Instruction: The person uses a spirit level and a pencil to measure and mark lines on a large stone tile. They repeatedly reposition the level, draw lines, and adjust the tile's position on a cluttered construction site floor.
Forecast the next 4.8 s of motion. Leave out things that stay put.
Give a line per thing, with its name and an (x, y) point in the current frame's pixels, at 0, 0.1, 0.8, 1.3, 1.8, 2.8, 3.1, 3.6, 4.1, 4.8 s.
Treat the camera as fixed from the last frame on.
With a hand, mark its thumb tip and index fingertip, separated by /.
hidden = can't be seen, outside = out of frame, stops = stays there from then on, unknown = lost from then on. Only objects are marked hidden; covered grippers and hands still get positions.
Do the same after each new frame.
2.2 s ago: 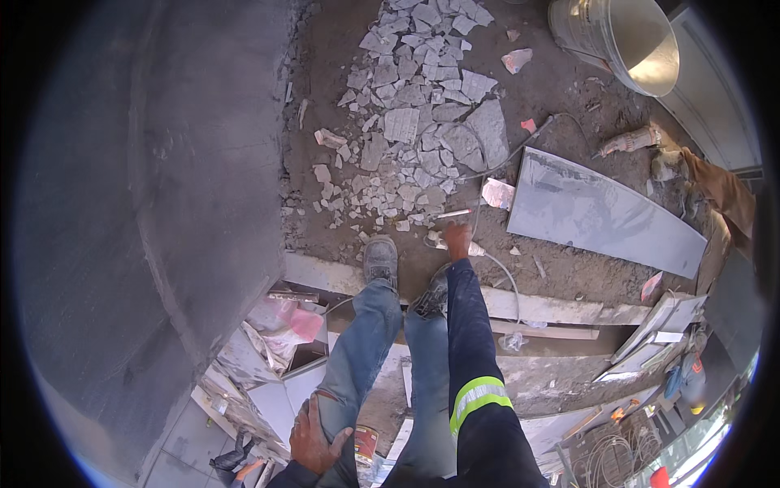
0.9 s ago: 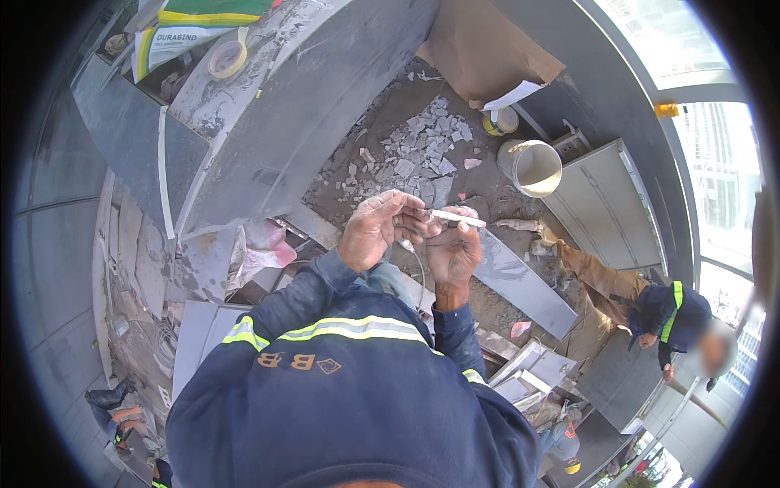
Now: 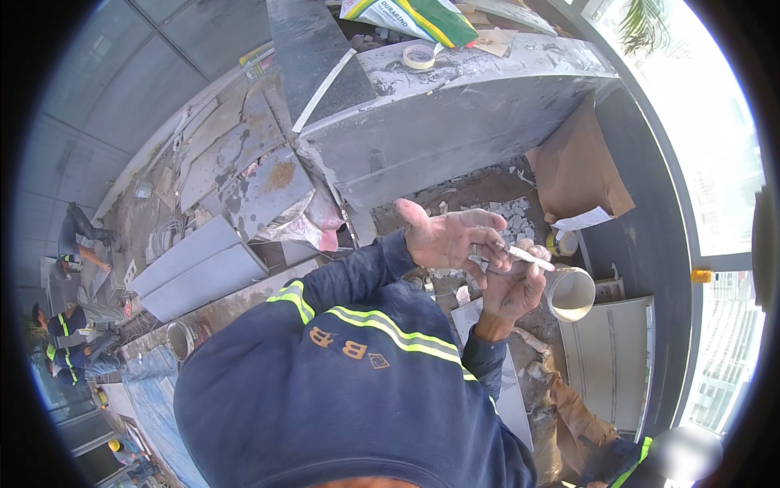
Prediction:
white pencil: (528, 257) (528, 252) (485, 203) (496, 172) (506, 197) outside outside (391, 11) (371, 5) (372, 14)
left hand: (389, 201)/(503, 223) (383, 204)/(497, 222) (322, 234)/(348, 237) (345, 99)/(342, 80) (363, 85)/(351, 70) (141, 142)/(145, 143) (167, 157)/(173, 161) (188, 104)/(191, 107) (196, 66)/(199, 69) outside
right hand: (536, 270)/(540, 252) (531, 268)/(533, 251) (478, 184)/(472, 181) (471, 124)/(461, 124) (479, 155)/(471, 155) outside outside outside outside outside

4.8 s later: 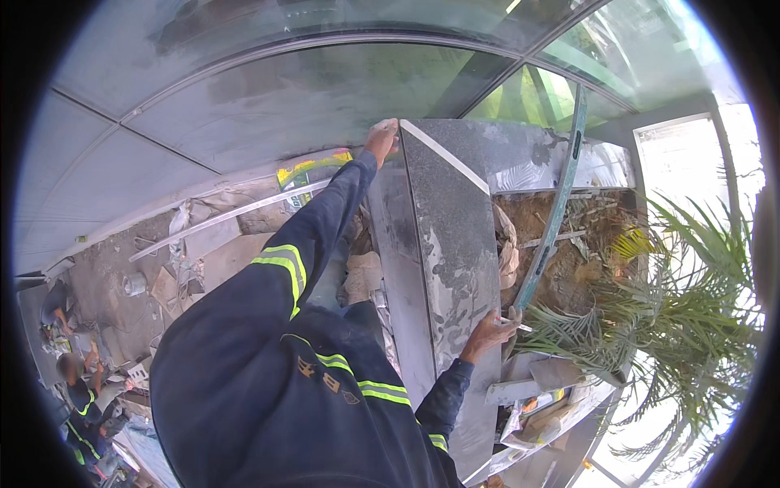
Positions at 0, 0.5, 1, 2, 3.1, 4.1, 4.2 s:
white pencil: (516, 325) (558, 275) (550, 277) (578, 234) hidden (500, 226) (499, 230)
green spirit level: (562, 198) (562, 198) (570, 190) (592, 180) (517, 136) (420, 207) (419, 208)
left hand: (395, 123)/(398, 120) (400, 147)/(403, 149) (395, 146)/(398, 146) (398, 140)/(393, 143) (380, 93)/(381, 83) (340, 111)/(362, 119) (340, 112)/(355, 126)
right hand: (497, 309)/(521, 307) (537, 259)/(556, 261) (531, 261)/(547, 264) (554, 219)/(569, 231) (521, 206)/(548, 190) (483, 228)/(490, 213) (481, 226)/(487, 213)

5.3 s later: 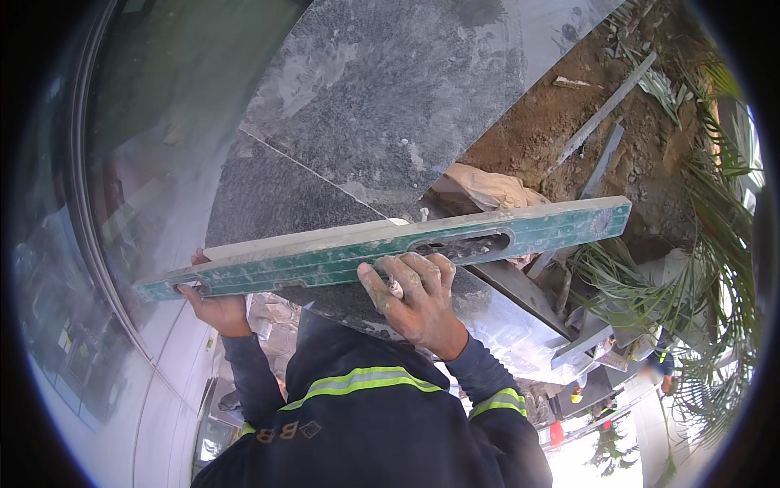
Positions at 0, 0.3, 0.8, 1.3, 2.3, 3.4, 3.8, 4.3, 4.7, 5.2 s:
white pencil: (396, 288) (569, 291) (542, 192) (579, 166) (574, 173) (563, 165) (571, 163) (563, 167) (551, 169) (549, 169)
green spirit level: (323, 261) (332, 269) (308, 262) (332, 244) (361, 232) (351, 241) (355, 241) (349, 243) (342, 243) (340, 244)
left hand: (181, 288)/(193, 259) (210, 291)/(212, 265) (232, 278)/(237, 258) (226, 279)/(227, 261) (243, 265)/(244, 232) (229, 265)/(234, 246) stops
right hand: (380, 288)/(363, 273) (492, 259)/(515, 245) (499, 212)/(511, 196) (563, 180)/(572, 196) (577, 182)/(579, 188) (569, 181)/(574, 191) (578, 181)/(579, 192) (575, 186)/(575, 193) (555, 182)/(558, 199) (550, 178)/(553, 197)

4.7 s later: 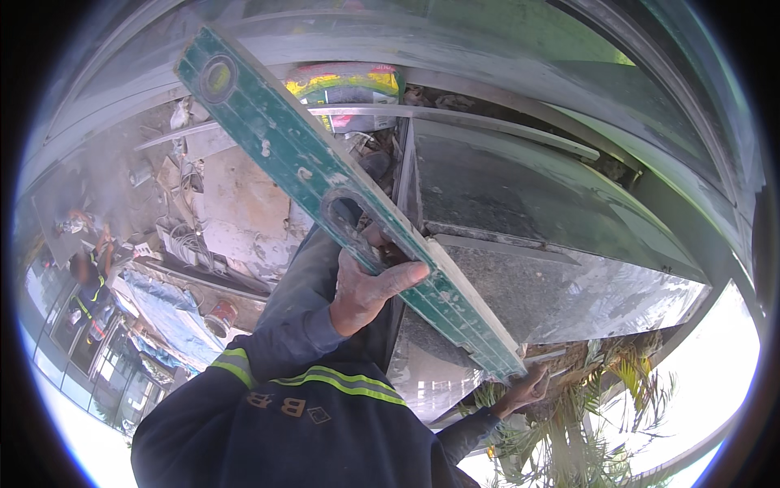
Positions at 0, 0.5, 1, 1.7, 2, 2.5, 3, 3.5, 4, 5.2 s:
white pencil: (545, 356) (546, 357) (546, 356) (538, 396) (524, 392) (512, 372) (513, 372) (548, 394) (491, 291) (496, 297)
green spirit level: (441, 300) (441, 301) (440, 301) (457, 321) (454, 322) (456, 322) (452, 324) (454, 317) (442, 294) (417, 273)
left hand: (420, 272)/(415, 242) (420, 271)/(417, 244) (419, 270)/(414, 247) (381, 264)/(374, 226) (369, 251)/(371, 216) (371, 252)/(370, 215) (371, 262)/(371, 228) (435, 302)/(418, 260) (452, 313)/(414, 255) (401, 297)/(413, 222)
right hand: (545, 366)/(531, 367) (545, 363)/(532, 366) (546, 363)/(530, 369) (532, 387)/(537, 383) (502, 374)/(529, 370) (478, 372)/(517, 359) (480, 372)/(518, 359) (524, 387)/(549, 372) (484, 314)/(502, 291) (478, 290)/(480, 268)

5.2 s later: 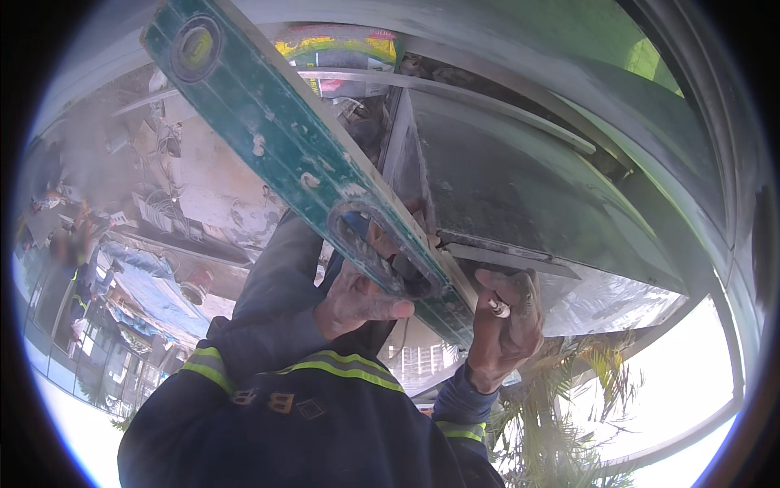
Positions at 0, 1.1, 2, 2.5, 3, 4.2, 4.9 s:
white pencil: (498, 307) (530, 336) (512, 355) (479, 385) (468, 398) (482, 411) (502, 341)
green spirit level: (420, 278) (427, 286) (439, 312) (441, 318) (367, 285) (349, 305) (460, 322)
left hand: (406, 308)/(416, 218) (435, 319)/(418, 245) (379, 287)/(375, 248) (349, 243)/(357, 209) (361, 255)/(360, 223) (336, 254)/(316, 231) (402, 272)/(393, 210)
right hand: (480, 296)/(487, 278) (510, 321)/(514, 308) (499, 356)/(511, 336) (471, 377)/(492, 369) (463, 390)/(474, 377) (476, 400)/(476, 385) (497, 348)/(510, 346)

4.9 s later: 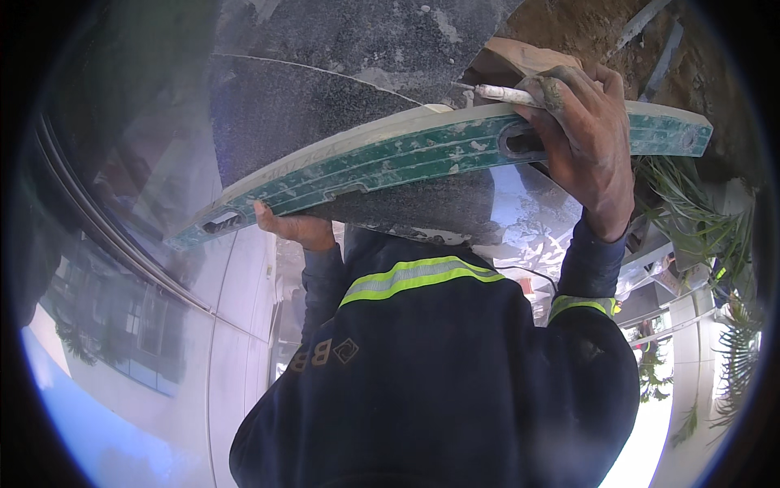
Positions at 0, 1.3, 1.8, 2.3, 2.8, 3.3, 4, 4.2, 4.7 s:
white pencil: (503, 94) (505, 85) (516, 83) (313, 147) (207, 149) (210, 165) (215, 154) (216, 154) (225, 158)
green spirit level: (353, 165) (347, 168) (350, 165) (306, 181) (326, 156) (316, 158) (309, 169) (312, 167) (316, 166)
left hand: (253, 209)/(269, 167) (263, 202)/(266, 172) (276, 192)/(281, 166) (299, 178)/(294, 164) (340, 161)/(326, 147) (341, 162)/(303, 139) (331, 168)/(290, 140) (338, 166)/(291, 139) (338, 166)/(299, 144)
right hand: (527, 109)/(527, 87) (526, 103)/(530, 86) (539, 97)/(533, 68) (365, 152)/(312, 144) (211, 170)/(211, 141) (214, 178)/(209, 155) (227, 167)/(215, 147) (233, 168)/(217, 151) (248, 165)/(237, 169)

